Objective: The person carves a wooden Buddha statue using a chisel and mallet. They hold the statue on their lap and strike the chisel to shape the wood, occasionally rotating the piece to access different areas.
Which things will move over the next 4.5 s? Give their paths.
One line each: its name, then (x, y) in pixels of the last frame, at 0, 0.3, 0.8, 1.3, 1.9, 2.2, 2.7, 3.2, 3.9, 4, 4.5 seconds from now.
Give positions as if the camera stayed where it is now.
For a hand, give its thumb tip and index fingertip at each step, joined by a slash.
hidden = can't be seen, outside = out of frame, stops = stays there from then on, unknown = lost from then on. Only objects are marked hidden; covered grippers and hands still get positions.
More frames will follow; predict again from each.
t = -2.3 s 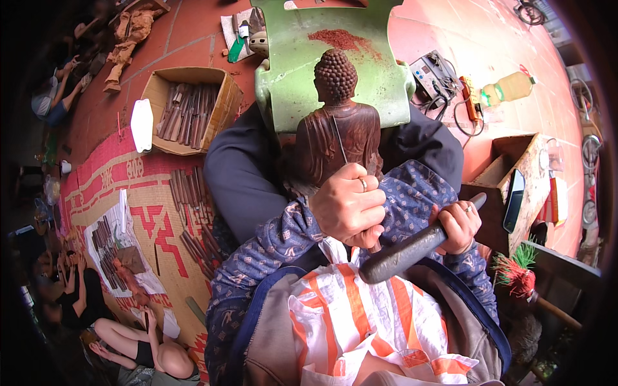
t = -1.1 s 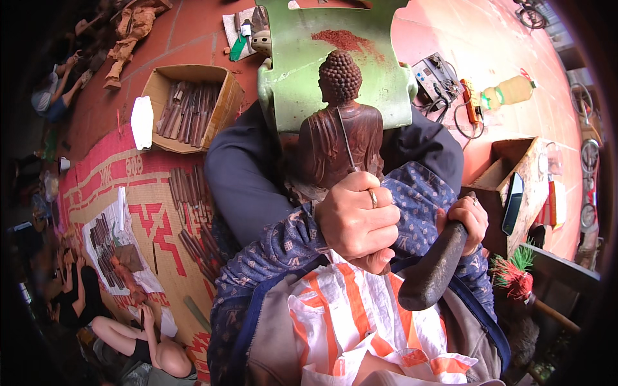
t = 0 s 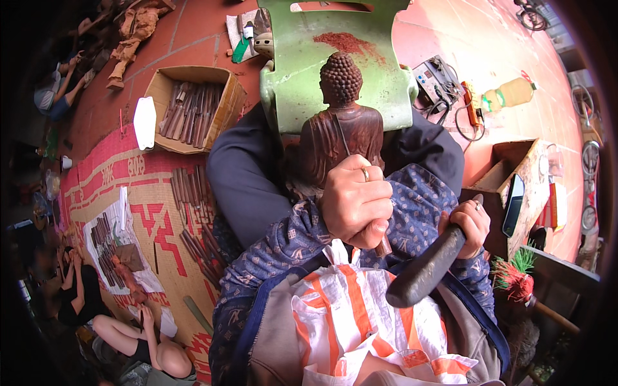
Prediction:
wood-handled chisel: (349, 153) (347, 150) (352, 153) (346, 141) (344, 134) (366, 171) (355, 162) (350, 150) (354, 161) stops
dark club-shaped mallet: (434, 261) (435, 257) (452, 259) (438, 251) (438, 226) (454, 250) (437, 254) (423, 253) (428, 261) (421, 250) (429, 257)
left hand: (391, 222)/(370, 212) (390, 219)/(371, 210) (394, 228)/(373, 215) (390, 206)/(373, 202) (401, 200)/(378, 195) (407, 243)/(379, 230) (402, 228)/(378, 218) (397, 216)/(372, 208) (398, 227)/(374, 218) (397, 227)/(374, 217) (402, 222)/(375, 213)
right hand: (446, 212)/(455, 221) (445, 210)/(455, 219) (447, 207)/(459, 216) (450, 207)/(461, 215) (448, 206)/(459, 211) (441, 211)/(452, 216) (432, 217)/(443, 220) (434, 208)/(443, 219) (435, 211)/(444, 222) (435, 209)/(444, 219) (433, 209)/(442, 217)

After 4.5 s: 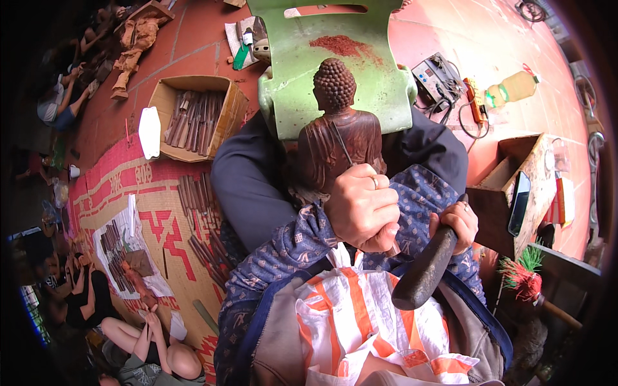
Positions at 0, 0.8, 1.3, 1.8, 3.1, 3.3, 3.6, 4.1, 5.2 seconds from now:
wood-handled chisel: (351, 163) (349, 161) (346, 155) (343, 147) (457, 109) (451, 96) (450, 96) (452, 101) (456, 127)
dark club-shaped mallet: (432, 260) (443, 261) (431, 253) (443, 258) (479, 160) (476, 155) (472, 153) (468, 150) (478, 168)
left hand: (400, 226)/(373, 217) (400, 226)/(372, 218) (398, 216)/(374, 212) (398, 206)/(375, 203) (456, 119)/(443, 108) (449, 106)/(437, 97) (448, 105)/(435, 97) (452, 111)/(440, 100) (451, 135)/(443, 118)
right hand: (435, 211)/(444, 219) (437, 213)/(449, 221) (439, 212)/(449, 220) (438, 211)/(450, 216) (457, 175)/(460, 177) (456, 168)/(459, 170) (451, 169)/(455, 171) (450, 174)/(455, 176) (447, 187)/(453, 187)

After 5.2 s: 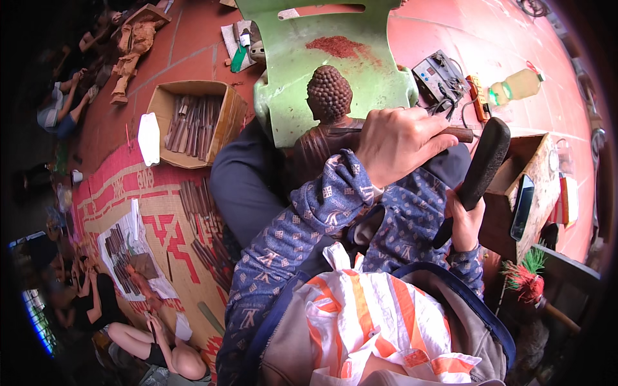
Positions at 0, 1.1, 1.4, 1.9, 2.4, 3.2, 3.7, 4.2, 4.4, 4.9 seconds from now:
wood-handled chisel: (458, 134) (462, 144) (463, 140) (460, 145) (459, 161) (455, 195) (451, 164) (427, 206) (441, 220) (415, 188)
dark club-shaped mallet: (481, 173) (491, 179) (494, 176) (481, 177) (494, 192) (493, 189) (482, 186) (470, 211) (486, 206) (469, 173)
left hand: (452, 143)/(444, 125) (457, 157)/(454, 134) (455, 152)/(449, 131) (451, 157)/(446, 135) (446, 170)/(446, 147) (441, 202)/(449, 175) (441, 175)/(441, 146) (426, 219)/(417, 189) (437, 233)/(420, 202) (427, 203)/(412, 166)

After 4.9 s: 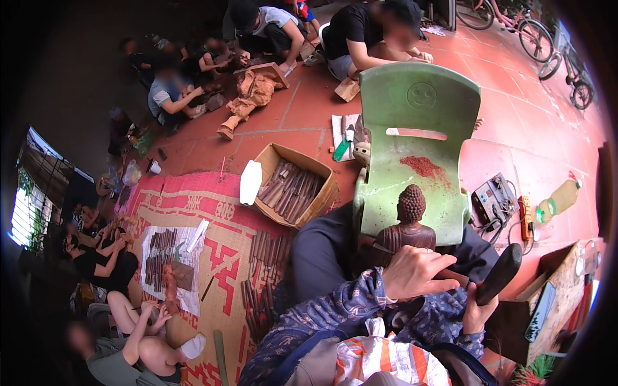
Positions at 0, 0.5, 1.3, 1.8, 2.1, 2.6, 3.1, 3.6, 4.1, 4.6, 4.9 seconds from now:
wood-handled chisel: (450, 276) (404, 258) (420, 265) (441, 316) (465, 308) (424, 257) (425, 246) stops
dark club-shaped mallet: (497, 276) (482, 276) (454, 286) (471, 321) (487, 329) (477, 340) (495, 324) (503, 305) (500, 298) (502, 301) (503, 303)
left hand: (456, 287)/(451, 261) (411, 257)/(398, 222) (421, 273)/(419, 242) (441, 330)/(437, 305) (468, 300)/(450, 292) (462, 306)/(445, 300) (477, 271)/(462, 273) (481, 262)/(469, 265) (482, 257)/(467, 261) (481, 255)/(465, 260) (480, 260)/(466, 264)
right hand: (473, 284)/(478, 287) (453, 288)/(461, 287) (431, 304)/(443, 291) (436, 315)/(447, 308) (454, 310)/(464, 306) (457, 315)/(464, 316) (458, 318)/(466, 299) (457, 314)/(468, 310) (460, 312)/(469, 310) stops

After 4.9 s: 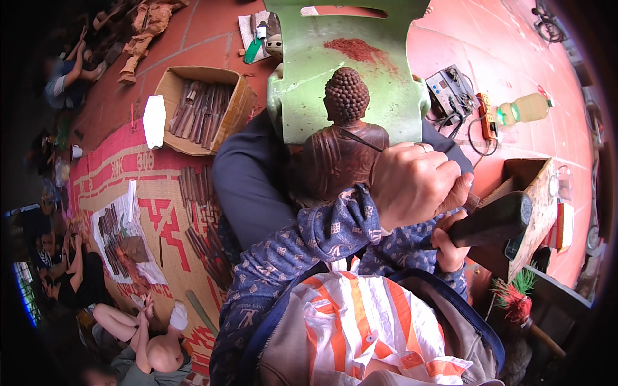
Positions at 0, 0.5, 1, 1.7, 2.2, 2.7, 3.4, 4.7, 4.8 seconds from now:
wood-handled chisel: (378, 150) (375, 145) (375, 147) (385, 155) (363, 144) (365, 151) (364, 166) (357, 164) (355, 165)
dark club-shaped mallet: (483, 224) (479, 216) (482, 223) (489, 205) (486, 235) (479, 251) (460, 255) (425, 273) (439, 281)
left hand: (462, 179)/(442, 181) (463, 174)/(442, 177) (459, 176)/(439, 178) (466, 210)/(439, 204) (453, 181)/(431, 182) (450, 194)/(426, 191) (430, 232)/(405, 223) (411, 235)/(392, 225) (410, 235)/(392, 225)
right hand: (434, 232)/(446, 230) (433, 231)/(445, 230) (430, 231)/(440, 231) (436, 226)/(439, 219) (433, 233)/(444, 228) (433, 236)/(445, 222) (420, 235)/(436, 237) (432, 234)/(445, 242) (431, 233)/(444, 241)

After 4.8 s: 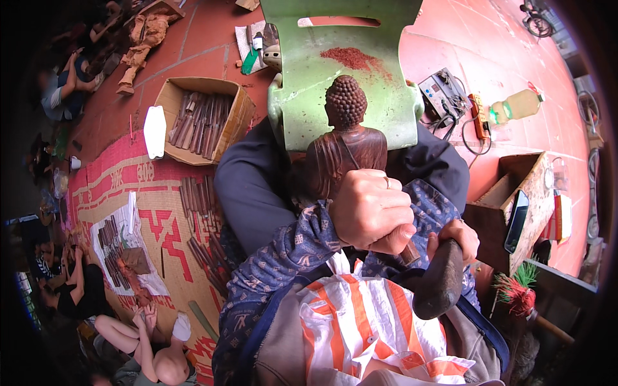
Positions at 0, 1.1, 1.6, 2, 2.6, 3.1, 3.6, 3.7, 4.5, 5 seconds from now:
dark wooden Buddha statue: (345, 150) (359, 163) (343, 164) (345, 167) (348, 168) (348, 167) (352, 164) (357, 164) (325, 162) (345, 169)
wood-handled chisel: (356, 167) (311, 181) (305, 126) (360, 95) (365, 96) (369, 98) (335, 82) (341, 77) (285, 57) (327, 79)
dark club-shaped mallet: (441, 276) (455, 187) (416, 171) (403, 169) (401, 163) (402, 161) (398, 171) (396, 171) (376, 169) (377, 166)
left hand: (412, 230)/(393, 222) (341, 193)/(309, 153) (327, 124)/(295, 94) (365, 105)/(339, 83) (361, 107)/(346, 82) (373, 108)/(360, 84) (350, 102)/(349, 82) (355, 98)/(357, 78) (306, 77)/(297, 61) (345, 100)/(322, 61)
right hand: (431, 230)/(444, 237) (429, 208)/(434, 205) (403, 175)/(405, 170) (393, 171)/(390, 169) (391, 163)/(386, 164) (393, 162)/(388, 164) (384, 180)/(385, 175) (381, 180)/(384, 176) (365, 185)/(364, 177) (369, 175)/(367, 174)

